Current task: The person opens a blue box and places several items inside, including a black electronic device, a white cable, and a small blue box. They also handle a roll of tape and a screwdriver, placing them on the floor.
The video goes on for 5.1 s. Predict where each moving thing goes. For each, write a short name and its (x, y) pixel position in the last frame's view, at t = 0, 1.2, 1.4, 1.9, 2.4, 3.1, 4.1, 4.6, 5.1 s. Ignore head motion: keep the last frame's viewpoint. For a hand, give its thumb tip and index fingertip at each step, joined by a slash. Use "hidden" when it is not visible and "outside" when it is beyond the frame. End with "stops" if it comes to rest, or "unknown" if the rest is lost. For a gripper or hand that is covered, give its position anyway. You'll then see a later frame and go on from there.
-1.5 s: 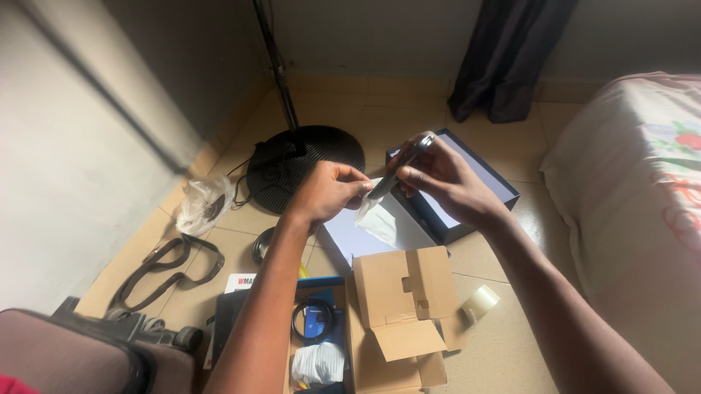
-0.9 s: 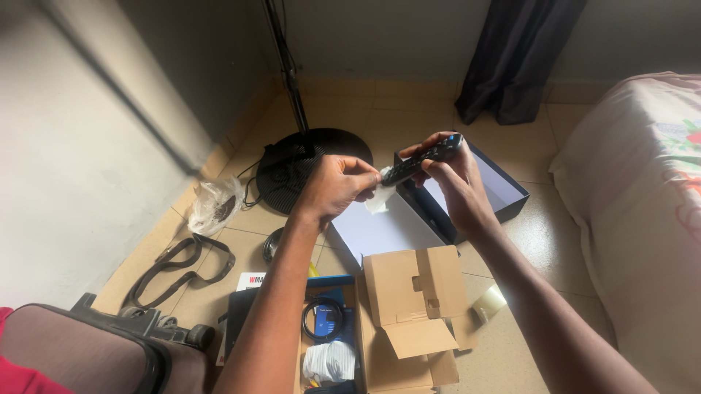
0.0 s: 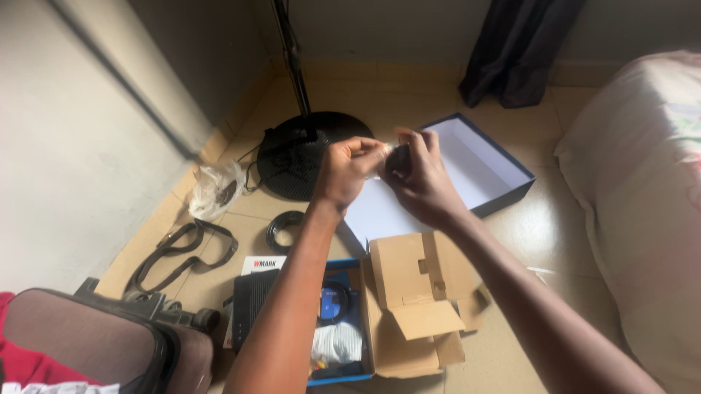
black remote control: (398, 161) (415, 284) (403, 298) (352, 309) hidden hidden hidden hidden hidden
translucent plastic remote sleeve: (382, 160) (397, 284) (384, 296) (321, 319) (328, 322) (354, 330) stops
power adapter in white wrapping: (337, 345) (337, 345) (337, 345) (337, 345) (330, 351) (322, 322) (315, 320) (322, 321) (332, 265)
left hand: (383, 149)/(387, 153) (328, 323)/(330, 321) (315, 335)/(327, 320) (306, 325)/(311, 318) (321, 355)/(324, 336) (327, 337)/(324, 302) (304, 290)/(320, 295) (323, 301)/(326, 295) (325, 230)/(322, 236)
right hand: (381, 173)/(398, 132) (418, 258)/(421, 252) (410, 273)/(422, 256) (362, 291)/(348, 279) (355, 300)/(351, 287) (351, 348)/(346, 290) (316, 337)/(332, 321) (334, 330)/(329, 312) (345, 267)/(335, 253)

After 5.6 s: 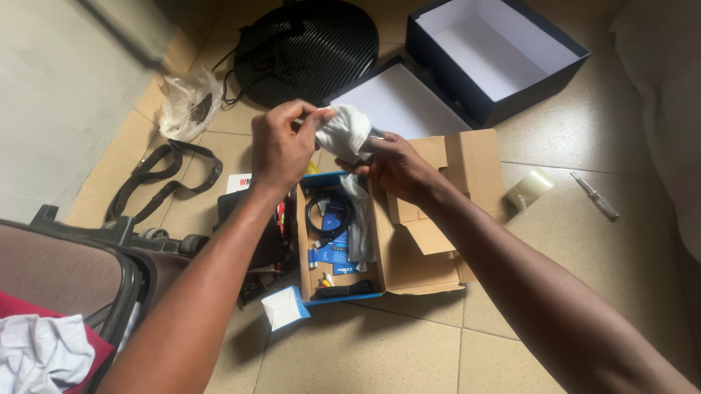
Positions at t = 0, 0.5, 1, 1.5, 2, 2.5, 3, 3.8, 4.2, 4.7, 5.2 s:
power adapter in white wrapping: (345, 132) (344, 125) (342, 150) (342, 162) (340, 176) (336, 178) (327, 181) (341, 207) (342, 211) (350, 230) (340, 227)
left hand: (328, 110)/(325, 119) (301, 103)/(303, 109) (302, 134)/(314, 133) (328, 172)/(334, 180) (318, 188)/(320, 191) (309, 190)/(314, 188) (301, 193)/(308, 171) (336, 199)/(327, 209) (339, 210)/(335, 220) (290, 196)/(291, 206) (325, 227)/(326, 215)
right hand: (361, 138)/(343, 133) (378, 130)/(355, 125) (369, 160)/(354, 148) (372, 167)/(353, 169) (378, 172)/(364, 177) (374, 175)/(354, 179) (366, 181)/(343, 185) (351, 206)/(355, 208) (351, 209)/(367, 202) (362, 224)/(345, 215) (356, 226)/(346, 220)

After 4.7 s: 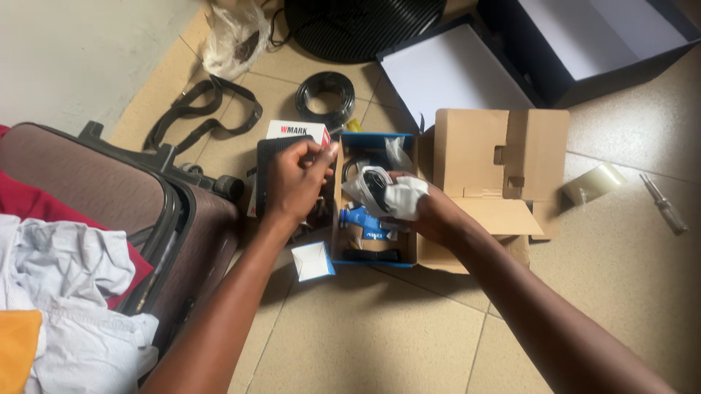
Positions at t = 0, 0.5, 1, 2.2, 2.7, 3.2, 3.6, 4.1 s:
power adapter in white wrapping: (388, 195) (383, 188) (367, 184) (366, 179) (372, 191) (378, 199) stops
left hand: (337, 148)/(334, 159) (369, 185)/(367, 175) (355, 174)/(361, 178) (345, 173)/(360, 167) (371, 191)/(372, 178) (377, 187)/(362, 180) (368, 183)/(364, 188) (370, 178)/(373, 180)
right hand: (403, 190)/(384, 178) (399, 190)/(387, 183) (408, 200)/(405, 181) (394, 188)/(394, 163) (380, 197)/(390, 164) stops

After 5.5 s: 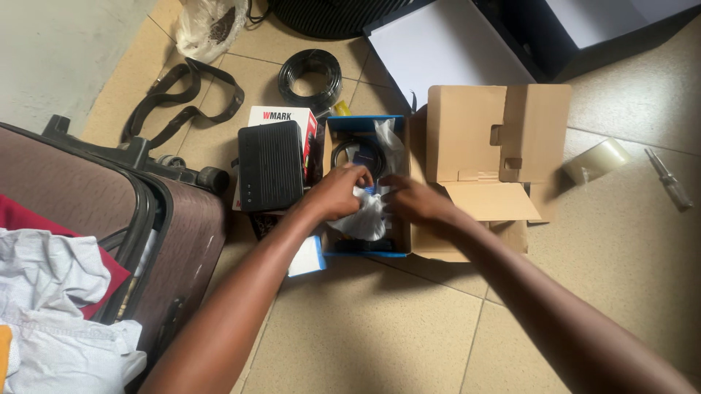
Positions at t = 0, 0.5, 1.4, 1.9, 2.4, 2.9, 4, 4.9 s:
small blue DSTV box: (307, 256) (302, 256) (378, 69) (382, 127) (281, 181) (283, 275) stops
brown cardboard insert: (496, 148) (496, 148) (496, 148) (496, 148) (496, 148) (515, 141) (451, 129) (372, 153)
left hand: (354, 198)/(368, 185) (312, 286)/(312, 219) (349, 59)/(343, 53) (364, 129)/(353, 98) (286, 162)/(276, 134) (280, 244)/(288, 227) (331, 171)/(328, 166) (317, 104)/(356, 127)
right hand: (393, 200)/(379, 188) (402, 150)/(391, 146) (386, 83)/(378, 74) (411, 114)/(383, 123) (466, 109)/(456, 109) (483, 177)/(523, 160) (466, 183)/(487, 174) (375, 228)/(371, 221)

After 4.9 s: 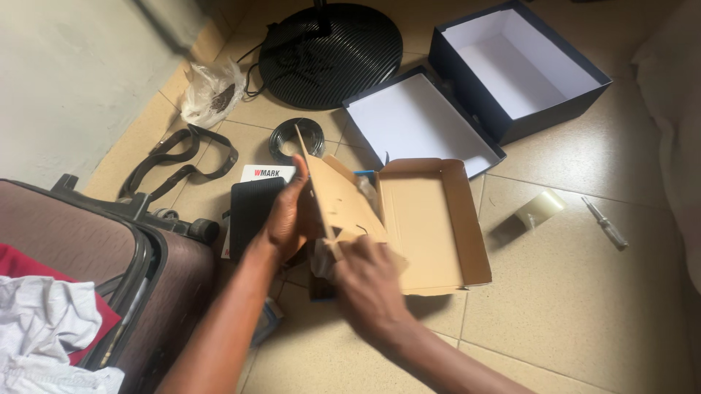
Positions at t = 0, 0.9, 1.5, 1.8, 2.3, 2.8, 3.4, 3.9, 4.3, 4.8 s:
brown cardboard insert: (344, 208) (334, 219) (348, 235) (348, 229) (342, 227) (346, 227) (345, 229) (342, 223) (343, 225) (342, 214)
left hand: (299, 170)/(333, 187) (313, 200)/(316, 205) (327, 217)/(313, 216) (323, 209)/(310, 200) (331, 213)/(315, 202) (342, 240)/(318, 208) (346, 251)/(325, 221) (337, 260)/(344, 234) (343, 262)/(345, 240) (337, 262)/(331, 233)
right hand: (353, 274)/(349, 268) (367, 217)/(372, 206) (366, 236)/(380, 221) (367, 233)/(371, 217) (351, 291)/(335, 270) (367, 277)/(349, 262) (360, 294)/(350, 289) (364, 303)/(347, 294) (360, 293)/(356, 289) (365, 219)/(365, 212)

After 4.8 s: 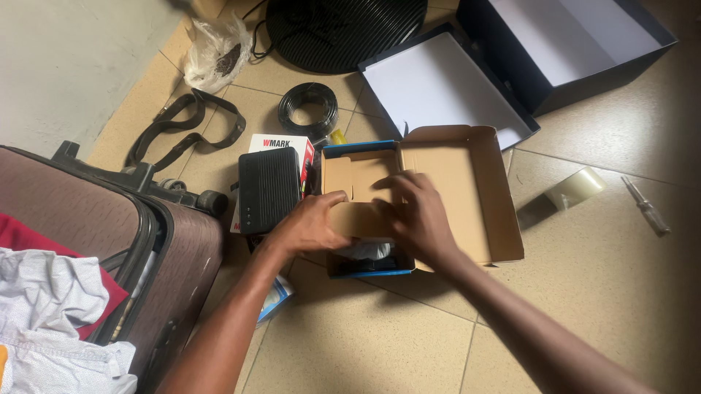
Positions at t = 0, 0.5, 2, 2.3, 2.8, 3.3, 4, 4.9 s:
power adapter in white wrapping: (366, 251) (366, 251) (366, 251) (355, 224) (399, 223) (453, 224) (375, 236) (371, 244)
brown cardboard insert: (364, 197) (372, 195) (342, 167) (338, 126) (355, 163) (376, 204) (366, 199) (366, 199)
left hand: (353, 244)/(346, 212) (351, 232)/(345, 193) (326, 207)/(331, 181) (311, 171)/(315, 147) (329, 203)/(330, 167) (349, 270)/(354, 239) (342, 271)/(343, 257) (340, 213)/(318, 186)
right hand: (386, 200)/(385, 191) (366, 254)/(368, 235) (416, 215)/(414, 195) (359, 243)/(356, 196) (388, 214)/(410, 198) (449, 216)/(470, 192) (389, 249)/(386, 230) (409, 210)/(409, 194)

